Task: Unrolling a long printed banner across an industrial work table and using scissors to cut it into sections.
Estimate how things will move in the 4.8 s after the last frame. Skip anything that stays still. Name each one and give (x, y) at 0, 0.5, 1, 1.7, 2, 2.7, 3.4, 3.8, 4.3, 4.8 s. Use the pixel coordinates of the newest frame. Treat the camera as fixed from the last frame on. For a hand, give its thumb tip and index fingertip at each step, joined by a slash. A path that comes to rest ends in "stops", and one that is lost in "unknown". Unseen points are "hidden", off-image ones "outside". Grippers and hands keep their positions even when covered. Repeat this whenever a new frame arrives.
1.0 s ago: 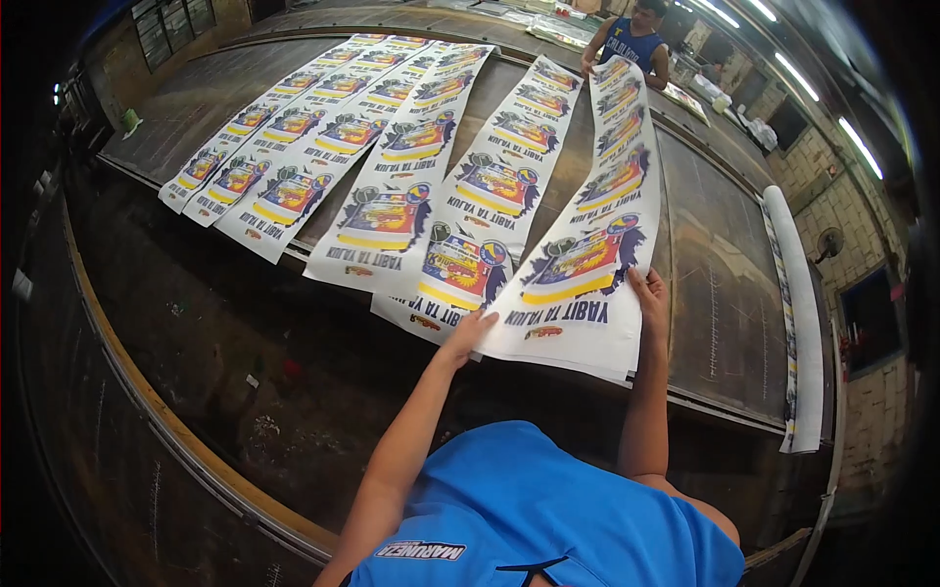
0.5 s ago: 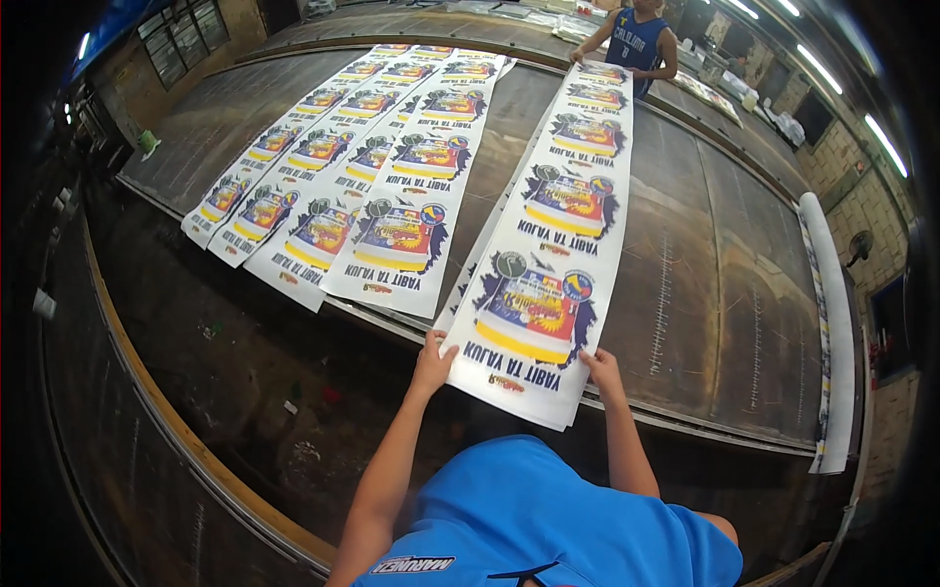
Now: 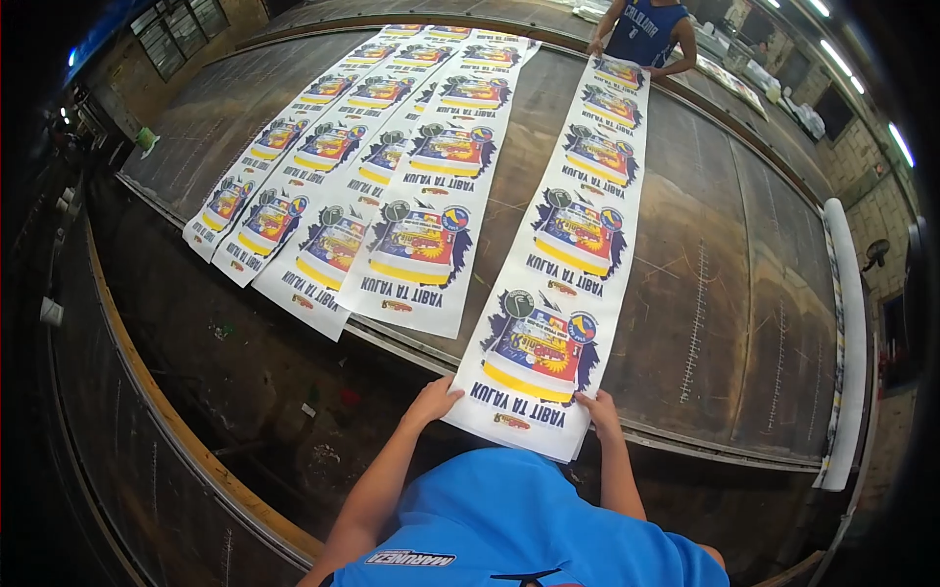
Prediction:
stack of printed banner strips: (580, 213) (585, 183) (384, 128) (368, 169) (375, 167) (372, 137) (309, 149) (323, 150) (317, 148) (307, 149)
printed banner strip: (448, 158) (450, 151) (411, 159) hidden hidden hidden hidden hidden hidden hidden
printed banner strip: (276, 138) (276, 138) (276, 138) (276, 138) (276, 138) (276, 138) (286, 132) (292, 135) (298, 137) (257, 112)
left hand: (461, 389)/(454, 383) (362, 299)/(340, 285) (314, 303)/(308, 293) (283, 286)/(280, 280) (287, 281)/(287, 281) (251, 234)/(252, 241) (210, 230)/(202, 217) (213, 228)/(205, 216) (215, 224)/(208, 215) (188, 179)/(195, 179)
right hand: (577, 395)/(577, 391) (583, 328)/(584, 322) (422, 234)/(427, 230) (368, 303)/(385, 297) (387, 313)/(413, 302) (367, 272)/(371, 274) (287, 260)/(301, 260) (301, 268)/(314, 267) (297, 264)/(307, 261) (287, 261)/(305, 246)

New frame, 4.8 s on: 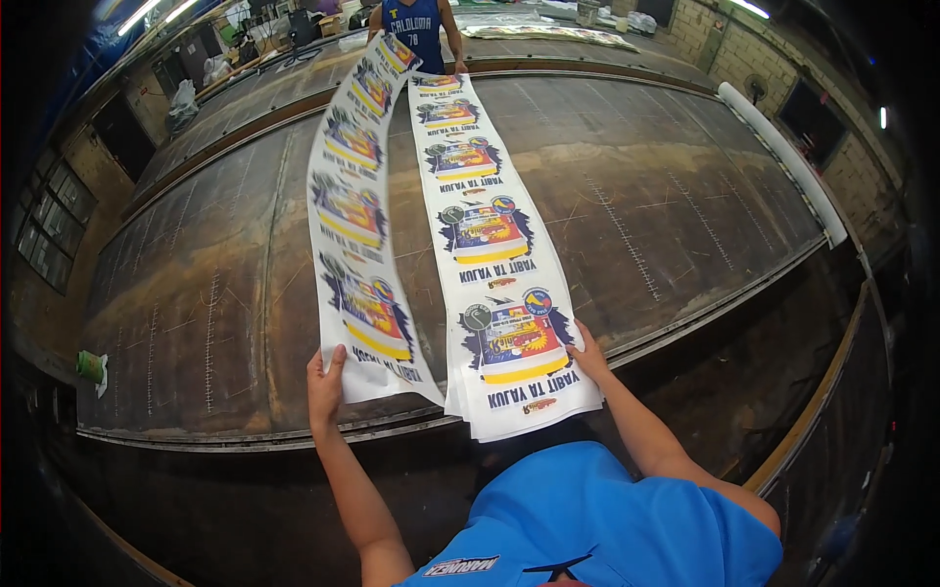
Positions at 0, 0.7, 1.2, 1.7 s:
stack of printed banner strips: (483, 227) (511, 226) (532, 230) (542, 231)
printed banner strip: (348, 213) (434, 178) (467, 213) (501, 219)
left hand: (343, 349)/(348, 345) (392, 355)/(412, 335) (449, 394)/(441, 397) (573, 407)/(565, 401)
right hand: (568, 346)/(580, 317) (562, 351)/(569, 327) (613, 327)/(610, 317) (861, 440)/(856, 431)

